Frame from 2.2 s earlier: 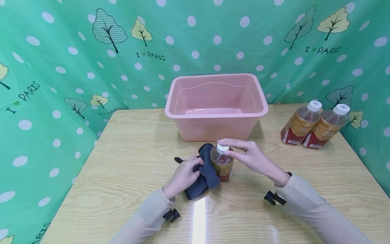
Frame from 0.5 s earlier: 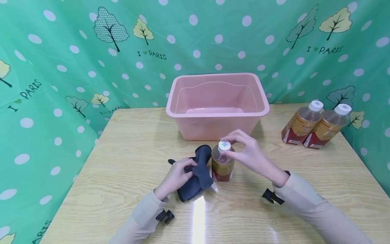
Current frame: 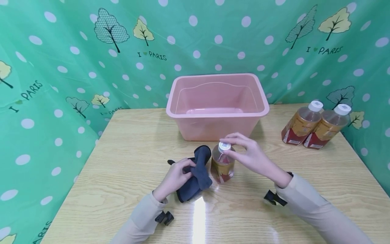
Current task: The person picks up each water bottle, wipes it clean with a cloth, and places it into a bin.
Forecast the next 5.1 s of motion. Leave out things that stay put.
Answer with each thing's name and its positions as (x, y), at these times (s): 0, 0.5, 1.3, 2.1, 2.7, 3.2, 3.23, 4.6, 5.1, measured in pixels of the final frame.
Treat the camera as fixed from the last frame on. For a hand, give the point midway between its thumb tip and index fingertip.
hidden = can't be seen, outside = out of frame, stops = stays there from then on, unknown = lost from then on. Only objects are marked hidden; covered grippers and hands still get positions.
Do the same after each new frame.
dark gray cloth: (196, 176) (197, 176) (199, 176) (204, 168) (206, 171) (204, 177) (204, 177) (206, 169) (204, 175)
left hand: (191, 172) (191, 172) (192, 172) (196, 165) (200, 168) (199, 174) (199, 174) (200, 165) (200, 172)

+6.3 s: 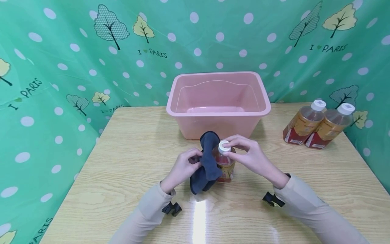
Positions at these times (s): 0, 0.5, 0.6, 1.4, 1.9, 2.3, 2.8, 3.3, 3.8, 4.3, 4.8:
amber drink bottle with white cap: (225, 163) (224, 162) (224, 162) (225, 162) (224, 151) (220, 135) (210, 109) (200, 84) (197, 78) (195, 89) (193, 101)
dark gray cloth: (207, 165) (205, 170) (204, 173) (200, 174) (194, 176) (191, 177) (191, 179) stops
left hand: (201, 161) (200, 167) (200, 169) (197, 171) (190, 172) (186, 174) (186, 176) stops
right hand: (223, 152) (223, 152) (223, 152) (224, 148) (225, 132) (219, 111) (208, 73) (195, 41) (189, 42) (186, 60) (184, 78)

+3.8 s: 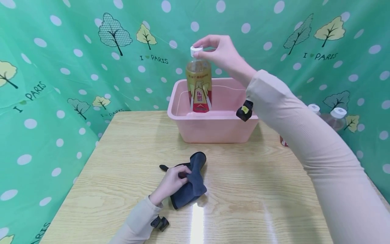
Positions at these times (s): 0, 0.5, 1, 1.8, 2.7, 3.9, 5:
amber drink bottle with white cap: (199, 82) (196, 93) (194, 104) (191, 110) stops
right hand: (191, 48) (188, 65) (186, 82) (185, 99) (183, 105) (204, 97) (277, 94)

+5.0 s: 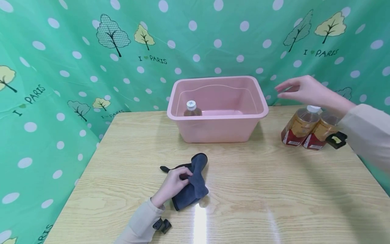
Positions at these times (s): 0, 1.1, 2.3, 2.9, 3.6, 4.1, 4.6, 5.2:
amber drink bottle with white cap: (300, 126) (300, 126) (296, 126) (283, 135) (249, 144) (230, 150) (222, 154) (220, 155)
left hand: (188, 180) (188, 181) (187, 180) (186, 180) (186, 179) (186, 178) (185, 177) (186, 172)
right hand: (276, 92) (308, 99) (307, 107) (295, 117) (258, 129) (234, 135) (223, 140) (219, 141)

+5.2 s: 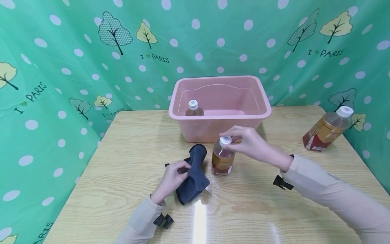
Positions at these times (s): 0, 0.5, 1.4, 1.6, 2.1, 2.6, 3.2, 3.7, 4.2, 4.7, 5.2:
dark gray cloth: (194, 176) (195, 168) (205, 157) (206, 157) (207, 161) (204, 169) (203, 173) (205, 166) (208, 160) (208, 159) (206, 165)
left hand: (188, 172) (188, 165) (198, 152) (200, 151) (201, 154) (201, 160) (201, 165) (200, 158) (203, 154) (202, 153) (201, 156)

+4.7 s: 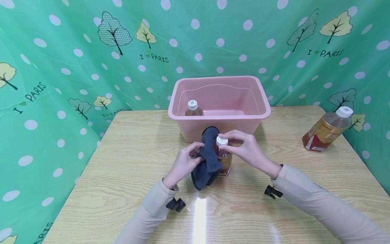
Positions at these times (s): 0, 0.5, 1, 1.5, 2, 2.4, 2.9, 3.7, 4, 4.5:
dark gray cloth: (207, 159) (205, 165) (204, 170) (205, 171) (205, 169) (206, 160) (207, 161) (204, 173) stops
left hand: (201, 153) (201, 157) (201, 162) (201, 163) (200, 161) (200, 154) (200, 155) (200, 164) (200, 165) (196, 165)

